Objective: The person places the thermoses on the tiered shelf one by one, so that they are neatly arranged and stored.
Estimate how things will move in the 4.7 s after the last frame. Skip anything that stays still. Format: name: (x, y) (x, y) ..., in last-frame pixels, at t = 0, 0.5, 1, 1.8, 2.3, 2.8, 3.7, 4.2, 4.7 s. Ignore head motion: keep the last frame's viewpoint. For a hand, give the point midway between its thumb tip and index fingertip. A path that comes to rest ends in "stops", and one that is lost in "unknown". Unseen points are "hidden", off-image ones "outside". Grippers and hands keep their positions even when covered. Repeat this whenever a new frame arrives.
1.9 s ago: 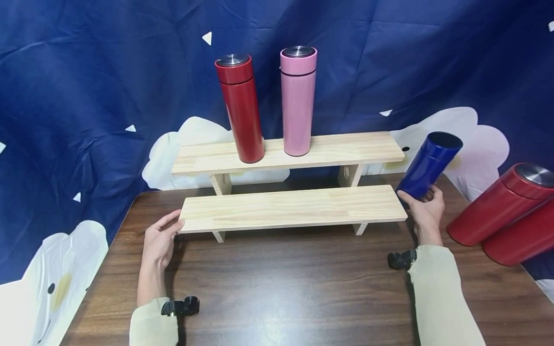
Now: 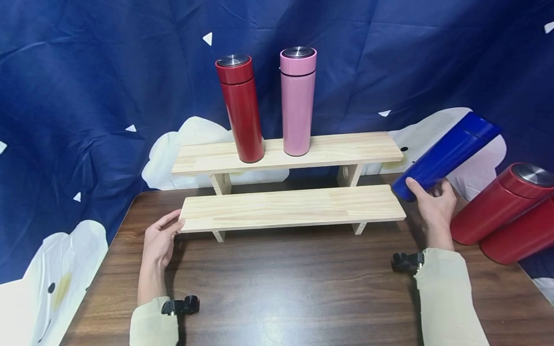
blue thermos: (447, 156) (449, 153) (452, 149) (446, 141) (443, 131) (437, 123) (415, 108) (400, 99) (375, 96)
right hand: (424, 176) (423, 174) (421, 171) (412, 164) (409, 156) (403, 149) (385, 137) (373, 130) (363, 123)

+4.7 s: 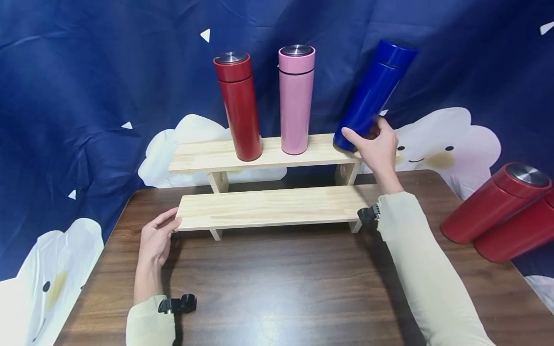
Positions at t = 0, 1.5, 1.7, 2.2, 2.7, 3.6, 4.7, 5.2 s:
blue thermos: (373, 95) (353, 94) stops
right hand: (361, 122) (352, 119) (352, 120) (354, 123) (375, 131) (445, 134) unknown

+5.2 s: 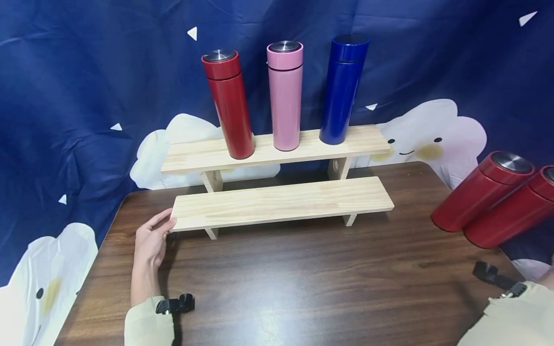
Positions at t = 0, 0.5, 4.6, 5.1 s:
red thermos with steel-topped lid: (515, 210) hidden hidden (469, 154)

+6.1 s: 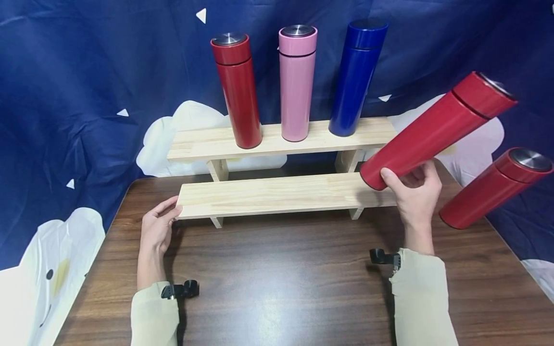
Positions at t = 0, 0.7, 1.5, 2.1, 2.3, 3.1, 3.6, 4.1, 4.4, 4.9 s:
red thermos with steel-topped lid: (435, 131) (397, 130) (353, 134) (306, 146) (295, 150) (274, 154) (269, 153) stops
right hand: (403, 160) (370, 162) (334, 163) (302, 172) (294, 174) (280, 176) stops

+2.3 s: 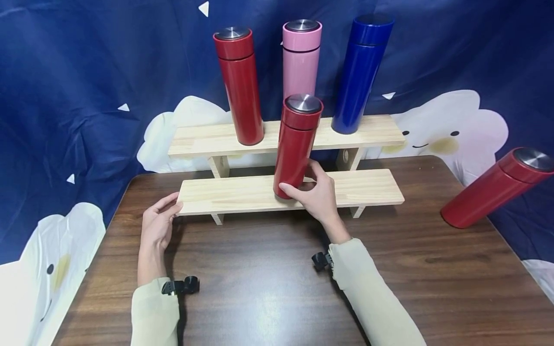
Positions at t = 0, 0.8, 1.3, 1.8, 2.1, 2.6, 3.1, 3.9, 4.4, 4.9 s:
red thermos with steel-topped lid: (297, 147) (276, 151) (271, 150) stops
right hand: (296, 172) (282, 174) (279, 172) (278, 171) (279, 171) (280, 172) (292, 172) (346, 164) (390, 159) (421, 163)

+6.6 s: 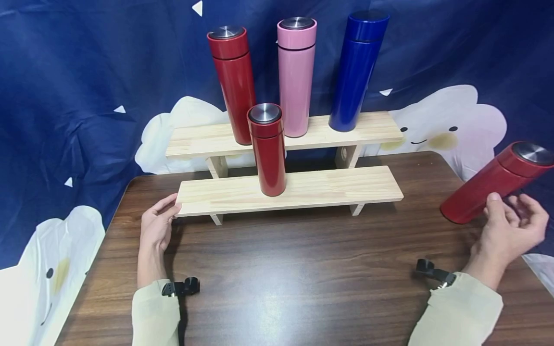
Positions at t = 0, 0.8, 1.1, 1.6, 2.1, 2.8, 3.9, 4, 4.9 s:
red thermos with steel-topped lid: (494, 183) (493, 183) (494, 183) (493, 183) (492, 182) (494, 183) (489, 170) (488, 168) (476, 153)
right hand: (510, 195) (483, 203) (479, 205) (474, 203) (470, 202) (470, 202) (452, 189) unknown

